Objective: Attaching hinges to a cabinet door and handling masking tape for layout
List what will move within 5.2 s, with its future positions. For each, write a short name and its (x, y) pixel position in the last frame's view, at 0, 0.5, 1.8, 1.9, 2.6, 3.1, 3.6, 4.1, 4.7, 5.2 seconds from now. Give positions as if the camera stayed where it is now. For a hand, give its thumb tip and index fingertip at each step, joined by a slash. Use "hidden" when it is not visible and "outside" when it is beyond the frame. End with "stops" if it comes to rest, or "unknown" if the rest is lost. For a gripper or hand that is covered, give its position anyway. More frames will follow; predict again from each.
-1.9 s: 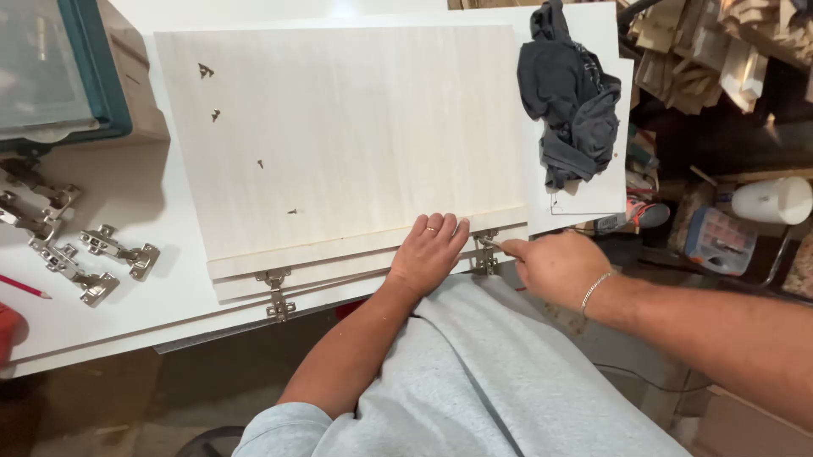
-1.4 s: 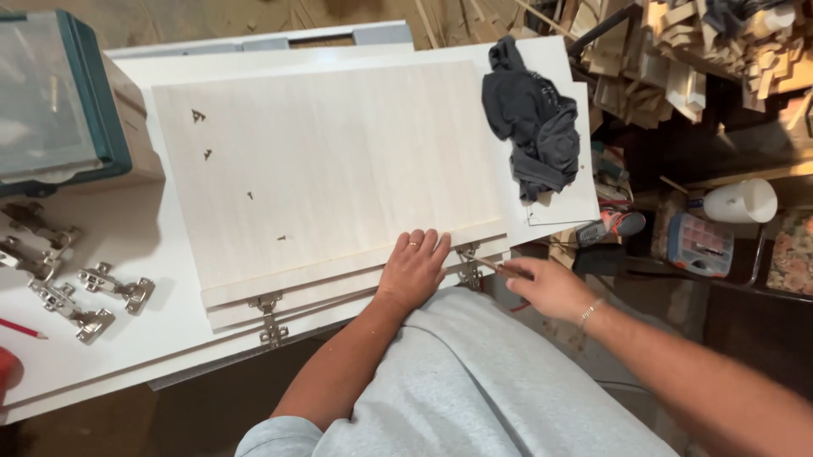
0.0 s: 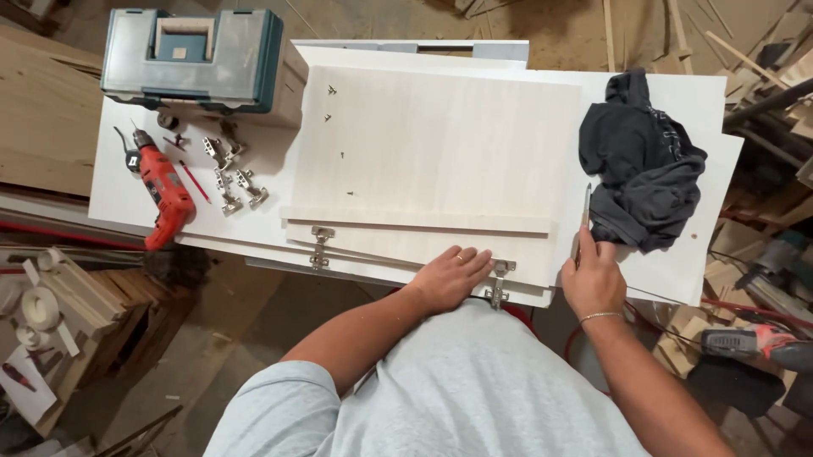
screwdriver with brown handle: (583, 228) (575, 231) (567, 225) stops
long wooden strip: (417, 221) (417, 221) (401, 220) (403, 218) stops
metal cabinet hinge: (321, 244) (321, 244) (320, 237) (321, 236) (318, 237) (310, 232) (319, 231) (315, 231) (313, 229) (320, 234)
left hand: (473, 279)/(492, 263) (381, 198)/(377, 181) (319, 265)/(317, 231) (319, 264)/(316, 233) (315, 263)/(313, 239) (310, 246)/(308, 221) (316, 247)/(313, 222) (311, 241)/(303, 227) (309, 240)/(303, 224) (315, 243)/(309, 236)
right hand: (572, 265)/(584, 228) (563, 270)/(581, 247) (519, 272)/(520, 273) (522, 270)/(519, 271) (585, 268)/(582, 268) (555, 269)/(554, 268) (516, 283)/(523, 258) (508, 283)/(516, 266) (508, 283)/(517, 267) (514, 286)/(524, 273)

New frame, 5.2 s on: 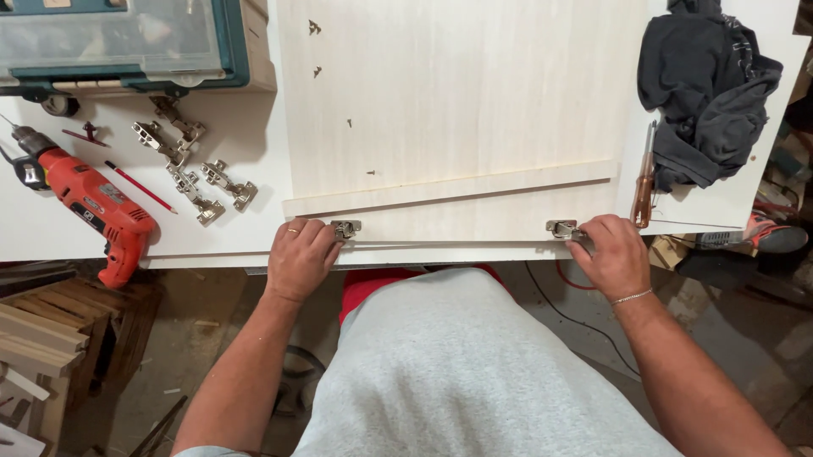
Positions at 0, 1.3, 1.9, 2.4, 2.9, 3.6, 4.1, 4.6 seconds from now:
long wooden strip: (451, 189) (451, 189) (451, 189) (451, 189) (451, 189) (443, 189) (450, 255) (458, 239)
left hand: (340, 240)/(331, 234) (340, 242)/(328, 239) (338, 239)/(329, 234) (339, 238)/(329, 237) (339, 238)/(330, 233) (311, 215)/(301, 202) (307, 265)/(306, 258) (329, 246)/(319, 232)
right hand: (572, 244)/(583, 229) (569, 244)/(581, 230) (567, 245)/(580, 233) (564, 243)/(580, 232) (566, 244)/(581, 230) (581, 194)/(590, 161) (618, 246)/(620, 241) (611, 228)/(617, 228)

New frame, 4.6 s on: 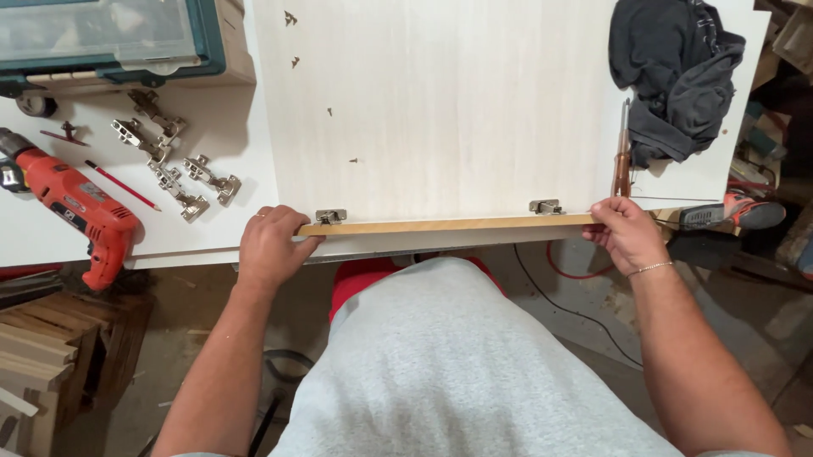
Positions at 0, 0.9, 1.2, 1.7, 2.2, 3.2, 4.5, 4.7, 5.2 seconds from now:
pale wood cabinet door: (432, 99) (432, 99) (432, 99) (431, 104) (425, 107) (434, 120) stops
metal cabinet hinge: (330, 216) (331, 216) (330, 216) (334, 230) stops
left hand: (317, 237)/(306, 223) (320, 233)/(315, 219) (322, 234)/(316, 219) (329, 251)/(319, 241) (328, 253)/(321, 241) stops
right hand: (594, 207)/(600, 207) (570, 229)/(569, 210) (567, 227)/(569, 212) (571, 228)/(569, 214) (569, 229)/(568, 212) (567, 231)/(578, 226) (566, 226)/(574, 221) stops

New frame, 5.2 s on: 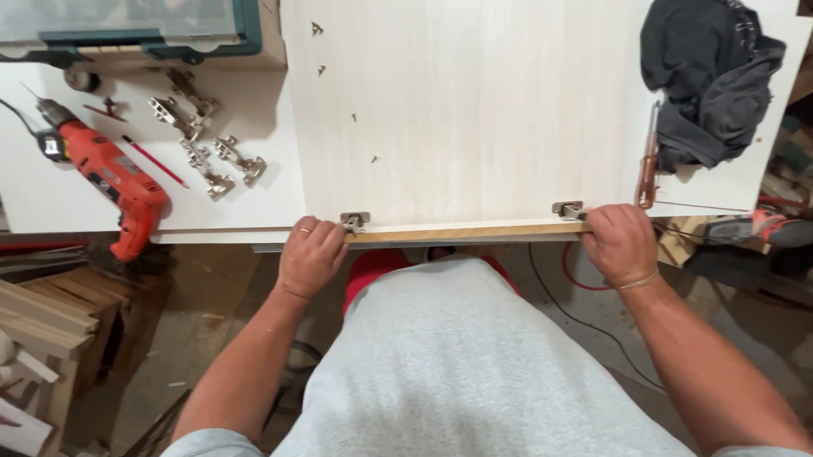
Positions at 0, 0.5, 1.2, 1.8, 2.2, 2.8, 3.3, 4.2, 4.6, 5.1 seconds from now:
long wooden strip: (462, 232) (466, 255) (373, 107) outside outside outside stops
small screw: (375, 159) (375, 159) (375, 159) (375, 159) (375, 159) (365, 163) (356, 167) hidden hidden (232, 140)
left hand: (348, 239)/(341, 232) (347, 269)/(337, 249) (218, 147)/(190, 148) outside outside (248, 182)/(258, 191) (97, 166)/(177, 163) (235, 179)/(223, 167) (228, 182)/(217, 169) (272, 185)/(262, 171)
right hand: (587, 225)/(594, 228) (594, 269)/(599, 244) (481, 214)/(497, 176) (391, 248)/(395, 237) (367, 188)/(386, 176) (376, 167)/(386, 168) (362, 168)/(361, 163) (260, 158)/(266, 153) (228, 142)/(240, 138) (346, 124)/(355, 120)

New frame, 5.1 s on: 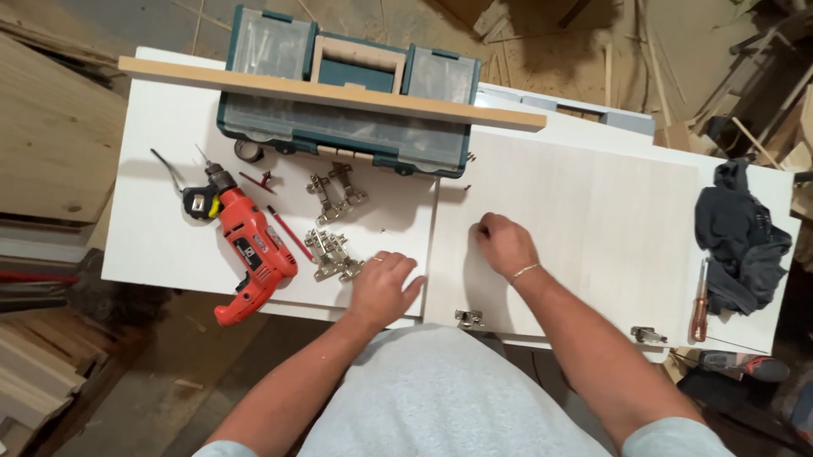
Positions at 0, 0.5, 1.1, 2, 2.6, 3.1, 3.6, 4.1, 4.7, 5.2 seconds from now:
small screw: (480, 227) (447, 249) hidden hidden hidden hidden hidden hidden hidden hidden
small bunch of screws: (466, 188) (466, 188) (466, 188) (381, 229) stops
bunch of screws: (471, 157) (471, 157) (471, 157) (471, 157) (471, 157) (471, 157) (467, 160) (379, 250) (387, 250) hidden
left hand: (422, 278)/(415, 265) (448, 259)/(450, 250) (419, 252)/(421, 250) (369, 241)/(372, 240) (376, 239)/(373, 231) (376, 266)/(376, 260) (381, 283)/(378, 280) (378, 298)/(372, 297) (376, 268)/(369, 255) (378, 259)/(375, 254)
right hand: (480, 234)/(484, 231) (453, 251)/(452, 252) (463, 213)/(460, 199) (389, 231)/(388, 228) (388, 230)/(386, 225) (470, 193)/(479, 173) (464, 164)/(465, 163) (384, 261)/(384, 257) (383, 263)/(385, 243) (391, 253)/(392, 250)

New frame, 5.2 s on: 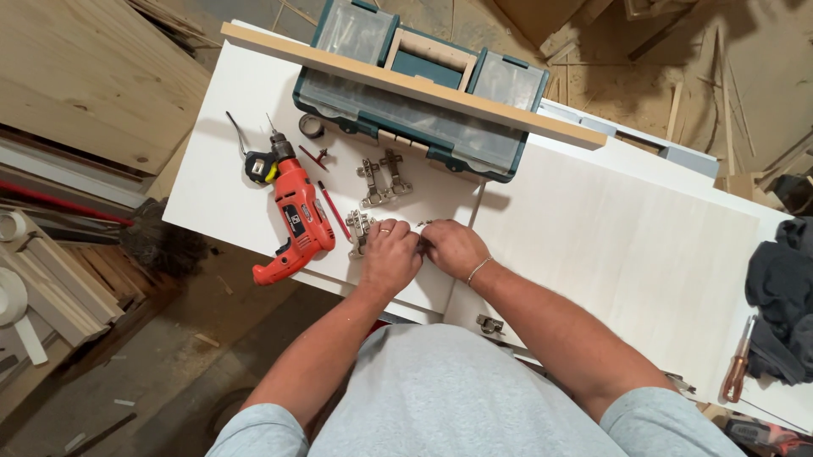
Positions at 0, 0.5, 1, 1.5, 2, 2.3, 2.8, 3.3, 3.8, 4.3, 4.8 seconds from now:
left hand: (414, 250)/(413, 244) (413, 251)/(413, 252) (410, 249)/(409, 250) (425, 252)/(421, 241) (435, 263)/(430, 246) (477, 314)/(456, 289) (460, 302)/(450, 305) (452, 296)/(444, 301) (478, 309)/(459, 308) (478, 327)/(478, 312) (481, 333)/(479, 321)
right hand: (427, 246)/(429, 244) (426, 248)/(424, 244) (427, 249)/(424, 237) (490, 289)/(490, 283) (522, 343)/(525, 341) (674, 358)/(687, 355) (697, 364)/(703, 356) (687, 381)/(691, 373) (707, 391)/(710, 385) (664, 387)/(680, 371) (665, 391)/(679, 387)

